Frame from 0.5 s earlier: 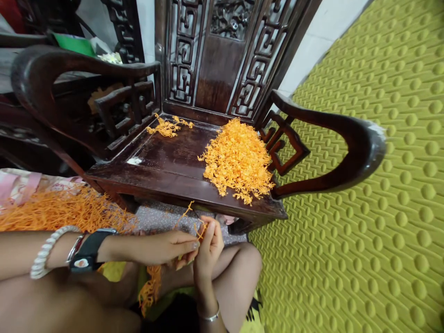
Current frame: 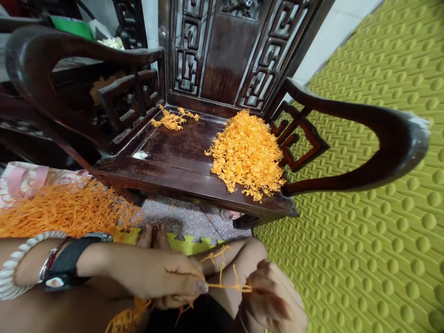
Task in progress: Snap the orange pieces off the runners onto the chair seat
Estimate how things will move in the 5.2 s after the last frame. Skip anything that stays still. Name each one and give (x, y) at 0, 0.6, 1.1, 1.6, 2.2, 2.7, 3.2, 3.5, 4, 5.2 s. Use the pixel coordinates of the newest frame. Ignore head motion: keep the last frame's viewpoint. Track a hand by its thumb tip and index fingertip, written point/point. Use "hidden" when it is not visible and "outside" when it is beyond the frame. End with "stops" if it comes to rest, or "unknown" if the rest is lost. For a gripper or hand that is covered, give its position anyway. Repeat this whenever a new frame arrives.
orange plastic runner with pieces: (201, 287) (183, 245) (170, 196) (196, 210) (216, 226) (232, 237) (249, 257) (250, 261) (241, 282) (239, 290)
left hand: (212, 288)/(178, 301) (195, 219)/(184, 240) (174, 178)/(192, 157) (204, 177)/(216, 167) (220, 234)/(221, 224) (228, 233)/(227, 211) (225, 250)/(222, 245) (233, 253)/(247, 215) (244, 265)/(250, 243) (225, 293)/(203, 294)

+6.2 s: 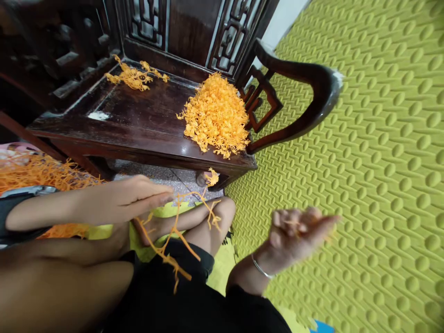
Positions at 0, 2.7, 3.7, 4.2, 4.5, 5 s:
orange plastic runner with pieces: (134, 77) (134, 77) outside (196, 182) (196, 200) (236, 186)
left hand: (166, 194)/(155, 211) outside (111, 58)/outside (188, 187)/(191, 176) (200, 207)/(185, 193) (187, 165)/(191, 164)
right hand: (346, 221)/(309, 229) (193, 80)/(193, 69) (122, 8)/(129, 24) (215, 190)/(207, 169) unknown

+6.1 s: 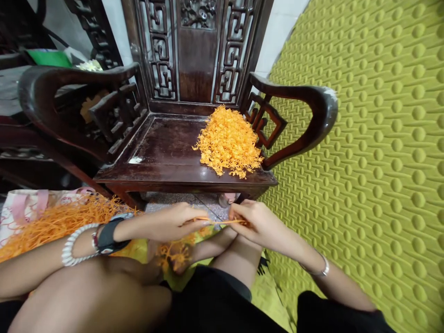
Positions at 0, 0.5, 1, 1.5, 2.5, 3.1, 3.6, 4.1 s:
orange plastic runner with pieces: (198, 233) (181, 280) (177, 297) (200, 256) (193, 231) (207, 253) (187, 247) (156, 212)
left hand: (209, 223)/(201, 232) (181, 264)/(163, 273) (171, 280)/(149, 286) (182, 255)/(186, 260) (216, 230)/(216, 229) (202, 251)/(180, 267) (181, 248)/(171, 260) (160, 199)/(154, 218)
right hand: (226, 223)/(233, 227) (261, 275)/(274, 284) (289, 278)/(306, 294) unknown

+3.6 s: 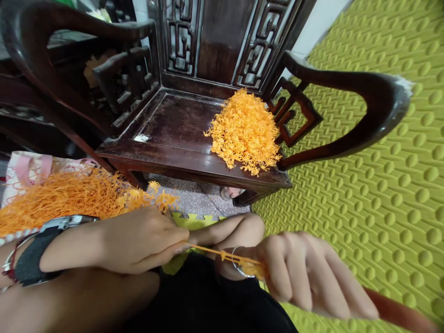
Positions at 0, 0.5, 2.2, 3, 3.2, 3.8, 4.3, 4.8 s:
orange plastic runner with pieces: (187, 240) (158, 198) (152, 228) (181, 169) (185, 181) (206, 183) (184, 205) (216, 184)
left hand: (184, 246)/(170, 255) (165, 188)/(156, 207) (185, 196)/(166, 216) (164, 123)/(177, 129) (172, 121)/(190, 129) (199, 153)/(205, 167) (204, 170)/(210, 179) (214, 166)/(210, 167)
right hand: (302, 261)/(280, 268) (332, 157)/(301, 168) unknown

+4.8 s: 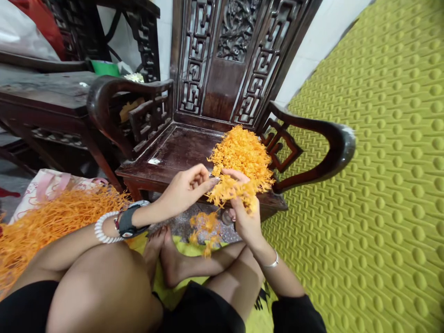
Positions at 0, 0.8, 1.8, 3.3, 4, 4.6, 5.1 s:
orange plastic runner with pieces: (219, 199) (208, 219) (215, 231) (197, 218) (206, 214) (194, 253) (187, 258)
left hand: (217, 184)/(214, 185) (225, 194)/(224, 208) (231, 216)/(222, 228) (196, 201)/(180, 216) (218, 191)/(207, 203) (214, 237)/(195, 254) (211, 240)/(187, 258)

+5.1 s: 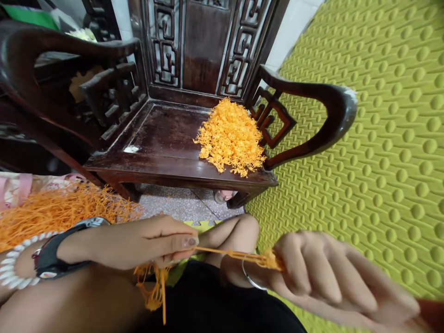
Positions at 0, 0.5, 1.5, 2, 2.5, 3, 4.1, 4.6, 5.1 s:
orange plastic runner with pieces: (173, 264) (166, 230) (176, 238) (155, 177) (167, 190) (193, 216) (205, 221) (195, 251) (175, 225)
left hand: (200, 239)/(174, 262) (183, 196)/(164, 216) (204, 204)/(188, 223) (154, 155)/(148, 171) (171, 145)/(171, 159) (198, 194)/(197, 192) (221, 213)/(214, 211) (219, 248)/(200, 255) (190, 215)/(174, 226)

